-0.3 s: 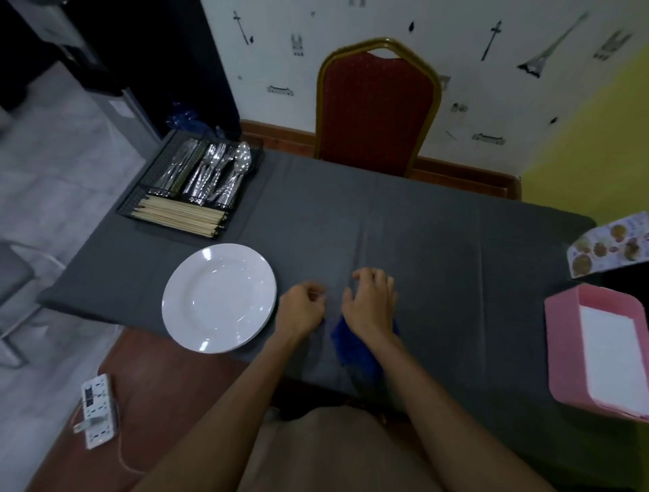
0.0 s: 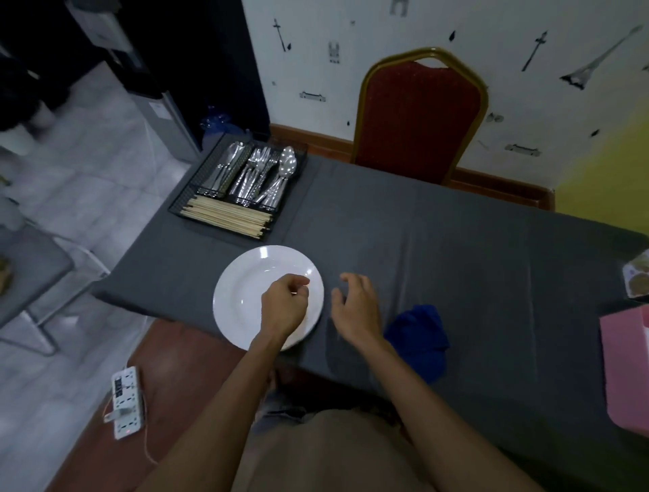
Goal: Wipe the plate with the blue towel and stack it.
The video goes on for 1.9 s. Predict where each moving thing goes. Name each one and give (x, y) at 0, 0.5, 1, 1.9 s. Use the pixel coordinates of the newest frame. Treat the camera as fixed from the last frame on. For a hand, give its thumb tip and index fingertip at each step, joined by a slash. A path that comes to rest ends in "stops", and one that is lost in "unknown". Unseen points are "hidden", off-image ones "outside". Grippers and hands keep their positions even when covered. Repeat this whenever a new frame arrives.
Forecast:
white round plate: (267, 297) (266, 299) (256, 296) (179, 270)
left hand: (300, 287)/(306, 281) (224, 294)/(222, 284) (212, 294)/(222, 269) (140, 273)/(144, 248)
right hand: (338, 287)/(342, 274) (305, 293)/(325, 272) (302, 290)/(313, 268) (219, 263)/(231, 241)

